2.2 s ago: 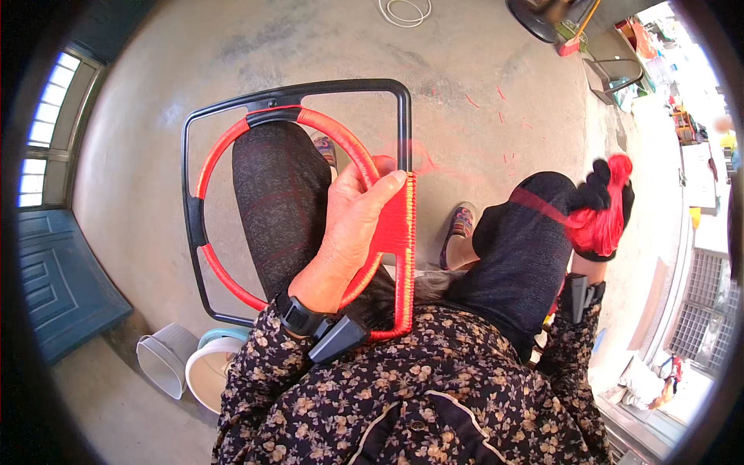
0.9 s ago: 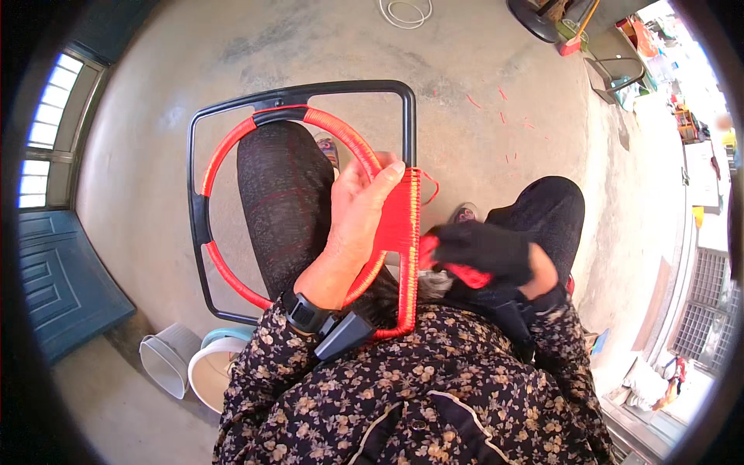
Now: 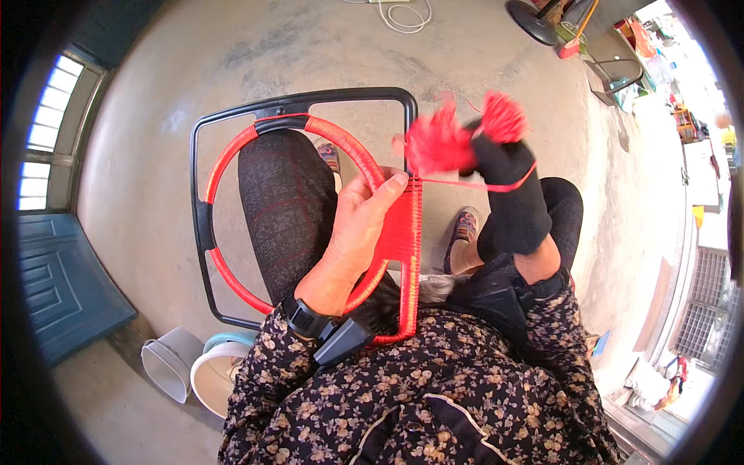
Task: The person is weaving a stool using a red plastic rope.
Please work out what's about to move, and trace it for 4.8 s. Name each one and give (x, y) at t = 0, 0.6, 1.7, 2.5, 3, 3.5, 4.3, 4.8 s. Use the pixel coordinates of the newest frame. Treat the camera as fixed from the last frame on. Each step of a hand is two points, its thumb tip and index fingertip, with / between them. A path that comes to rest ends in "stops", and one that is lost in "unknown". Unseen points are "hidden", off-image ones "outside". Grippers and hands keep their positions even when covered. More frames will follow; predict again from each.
black stool frame with red woven ring: (401, 227) (398, 227) (405, 244) (413, 237) (453, 255) (454, 188) (399, 196) (414, 203)
bundle of red plastic rope: (463, 137) (496, 189) (449, 211) (490, 238) (545, 266) (536, 255) (526, 261) (520, 259)
left hand: (397, 175)/(398, 173) (399, 179)/(401, 174) (412, 195)/(409, 199) (437, 189)/(432, 194) (499, 217)/(483, 224) (483, 246)/(474, 174) (432, 219)/(420, 179) (446, 219)/(428, 180)
right hand: (459, 148)/(456, 128) (468, 182)/(453, 178) (426, 192)/(426, 206) (498, 207)/(480, 210) (553, 240)/(545, 226) (538, 231)/(537, 219) (523, 235)/(523, 225) (519, 233)/(514, 225)

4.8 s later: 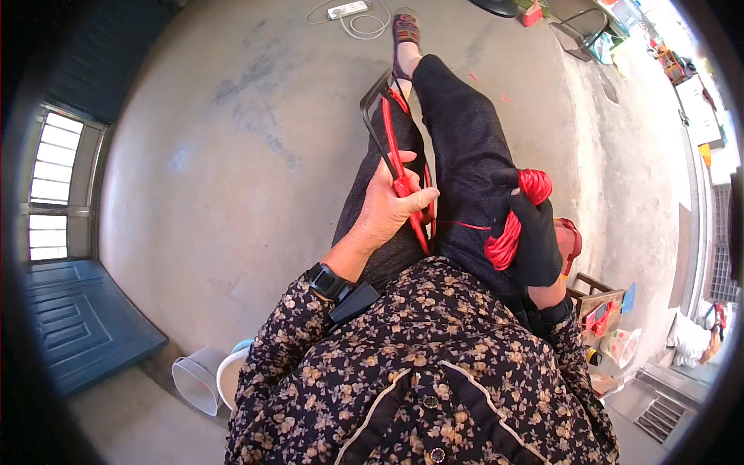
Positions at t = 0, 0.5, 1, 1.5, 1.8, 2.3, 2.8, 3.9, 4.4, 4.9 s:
black stool frame with red woven ring: (402, 184) (406, 166) (406, 166) (417, 195) (408, 193) (433, 189) (433, 189) (433, 189) (400, 174) (416, 185)
bundle of red plastic rope: (516, 221) (449, 170) (269, 177) (396, 173) (383, 167) (414, 156) (482, 159) (499, 206) (413, 207) (551, 185)
left hand: (434, 193)/(413, 160) (391, 185)/(372, 142) (265, 209)/(264, 133) (401, 185)/(395, 170) (395, 185)/(392, 178) (382, 167)/(381, 155) unknown
right hand: (509, 194)/(503, 188) (443, 171)/(440, 138) (585, 236)/(521, 238) (413, 177)/(406, 146) (403, 180)/(392, 146) (431, 154)/(420, 134) (511, 149)/(502, 136) (499, 196)/(488, 179) (401, 219)/(396, 180) (539, 143)/(518, 137)

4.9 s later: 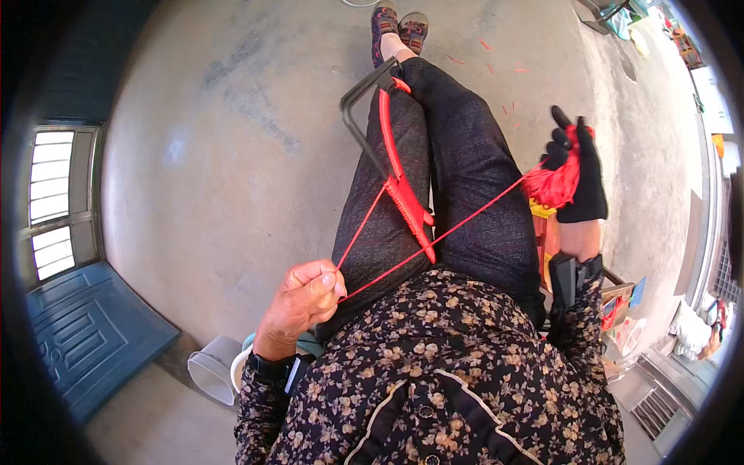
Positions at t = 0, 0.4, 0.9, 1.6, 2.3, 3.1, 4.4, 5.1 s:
bundle of red plastic rope: (560, 174) (450, 141) (378, 135) (241, 411) (377, 183) (381, 170) (533, 170) (597, 270)
left hand: (328, 274)/(335, 292) (333, 148)/(344, 127) (359, 134)/(369, 128) (236, 422)/(249, 395) (403, 182)/(388, 178) (368, 160)/(371, 155) (364, 192)/(394, 199) (311, 164)/(340, 189)
right hand: (547, 127)/(524, 118) (439, 121)/(438, 96) (411, 160)/(400, 124) (365, 215)/(336, 188) (456, 264)/(447, 265) (407, 160)/(402, 143) (496, 235)/(460, 196) (629, 271)/(608, 250)

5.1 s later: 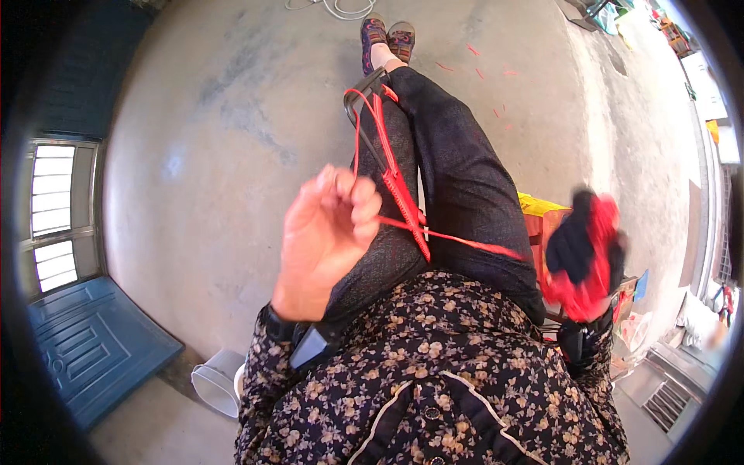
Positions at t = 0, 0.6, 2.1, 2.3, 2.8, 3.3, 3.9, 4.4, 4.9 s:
black stool frame with red woven ring: (396, 188) (382, 167) (382, 164) (381, 163) (373, 156) (370, 183) (397, 191) stops
bundle of red plastic rope: (591, 258) (403, 201) (408, 203) (405, 203) (393, 203) (391, 238) (450, 204) (478, 135) (346, 156)
left hand: (304, 166)/(330, 189) (330, 244)/(335, 249) (384, 191)/(380, 179) (369, 170)/(375, 168) (353, 202)/(360, 211) (346, 252)/(350, 265) (345, 259)/(350, 274) (350, 180)/(352, 151) (301, 158)/(318, 142)
right hand: (625, 257)/(599, 236) (389, 210)/(392, 178) (393, 211)/(392, 178) (391, 214)/(389, 179) (386, 214)/(377, 167) (386, 252)/(375, 219) (453, 198)/(449, 174) (482, 131)/(478, 100) (415, 168)/(410, 99)

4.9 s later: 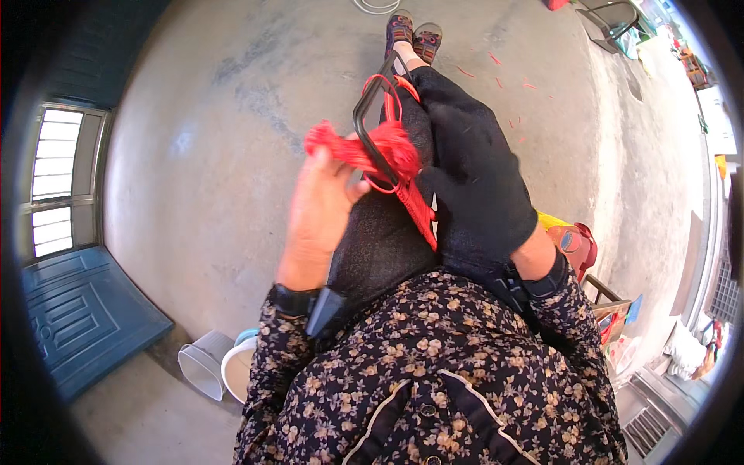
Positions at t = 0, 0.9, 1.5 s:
bundle of red plastic rope: (363, 151) (336, 212) (300, 142)
left hand: (317, 148)/(335, 133) (339, 195)/(336, 184) (324, 160)/(304, 133)
right hand: (433, 170)/(437, 102) (486, 303)/(474, 300) (496, 126)/(490, 107)

